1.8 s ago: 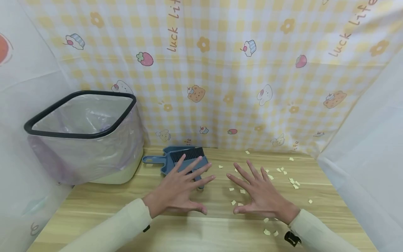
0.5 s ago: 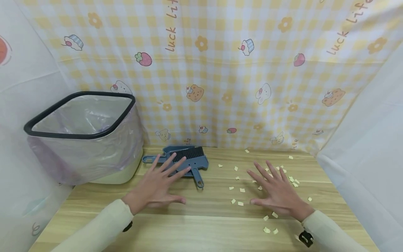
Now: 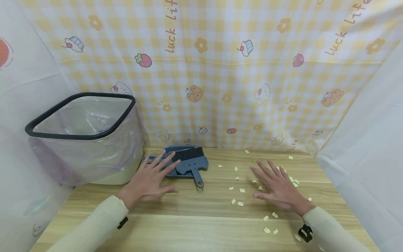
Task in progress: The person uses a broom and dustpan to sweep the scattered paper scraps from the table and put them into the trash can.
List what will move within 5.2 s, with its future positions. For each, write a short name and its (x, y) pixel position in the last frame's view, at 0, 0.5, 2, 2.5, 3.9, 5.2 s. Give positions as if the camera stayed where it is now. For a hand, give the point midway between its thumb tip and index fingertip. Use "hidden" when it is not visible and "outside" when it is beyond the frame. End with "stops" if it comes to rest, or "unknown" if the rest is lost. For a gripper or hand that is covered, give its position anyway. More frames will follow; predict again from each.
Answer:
blue dustpan: (174, 160) (174, 160) (175, 162) (175, 162) (177, 163) (179, 181)
blue hand brush with black bristles: (191, 162) (191, 162) (190, 162) (190, 162) (191, 164) (195, 182)
left hand: (176, 175) (161, 160) (157, 161) (158, 161) (162, 162) (165, 179)
right hand: (250, 181) (240, 175) (191, 174) (190, 173) (188, 177) (195, 200)

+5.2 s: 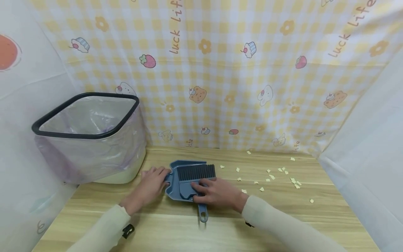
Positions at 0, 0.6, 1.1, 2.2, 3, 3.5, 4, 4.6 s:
blue dustpan: (181, 181) (183, 194) (184, 202) (184, 203) (184, 203) stops
blue hand brush with black bristles: (198, 182) (199, 196) (199, 204) (198, 203) (199, 203) (198, 200) (196, 195) (207, 189)
left hand: (167, 179) (169, 191) (169, 199) stops
right hand: (197, 199) (197, 215) (199, 223) (198, 224) (197, 224) (199, 217) (204, 206) (211, 198)

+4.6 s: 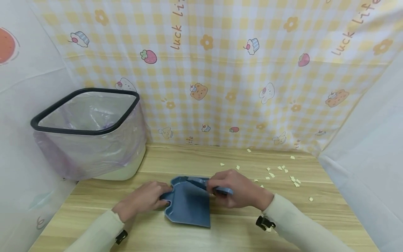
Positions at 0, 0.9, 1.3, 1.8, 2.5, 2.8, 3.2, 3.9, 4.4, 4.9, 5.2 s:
blue hand brush with black bristles: (208, 187) (228, 192) (232, 194) (232, 196) (234, 196) (239, 187) (252, 174) (265, 153) (262, 150) (257, 150) (251, 151)
right hand: (211, 196) (226, 188) (229, 189) (228, 191) (230, 191) (238, 183) (251, 170) (265, 153) (263, 152) (256, 151) (252, 153)

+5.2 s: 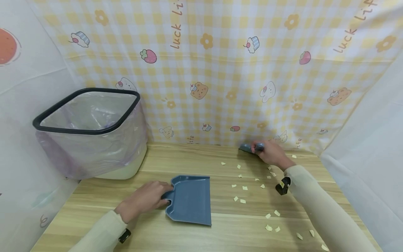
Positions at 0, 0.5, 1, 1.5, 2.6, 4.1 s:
blue hand brush with black bristles: (252, 150) (245, 154) (243, 163) (244, 173) (238, 155) (236, 182)
right hand: (253, 152) (247, 156) (248, 164) (253, 174) (241, 158) (243, 185)

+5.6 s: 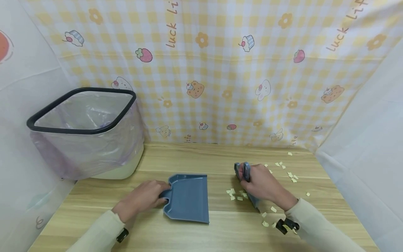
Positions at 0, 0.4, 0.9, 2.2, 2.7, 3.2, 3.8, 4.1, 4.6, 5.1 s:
blue hand brush with black bristles: (246, 186) (236, 188) (221, 188) (196, 185) (189, 184) (195, 185) (198, 181) (197, 177) (201, 173) (222, 177)
small pile of pale yellow paper scraps: (236, 194) (231, 196) (216, 199) (192, 200) (185, 201) stops
right hand: (241, 182) (230, 182) (215, 182) (189, 177) (183, 178) (189, 176) (193, 174) (192, 174) (196, 171) (220, 169)

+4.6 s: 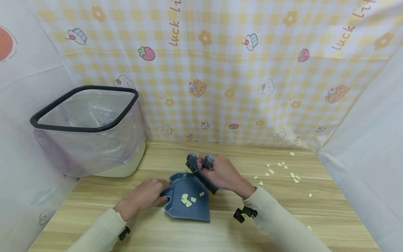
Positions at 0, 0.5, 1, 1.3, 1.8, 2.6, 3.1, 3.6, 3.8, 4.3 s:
blue dustpan: (187, 197) (187, 196) (187, 197) (187, 196) (188, 187) (186, 164) (179, 145) (169, 128) (161, 122) (132, 108)
blue hand brush with black bristles: (203, 173) (224, 176) (235, 177) (236, 180) stops
small pile of pale yellow paper scraps: (188, 200) (187, 200) (187, 200) (189, 200) (189, 191) (188, 168) (180, 150) (170, 134) (163, 126) (137, 111)
left hand: (167, 195) (167, 194) (167, 195) (168, 194) (168, 186) (164, 165) (154, 144) (142, 129) (133, 121) (103, 108)
right hand: (198, 171) (222, 169) (233, 169) (234, 171) stops

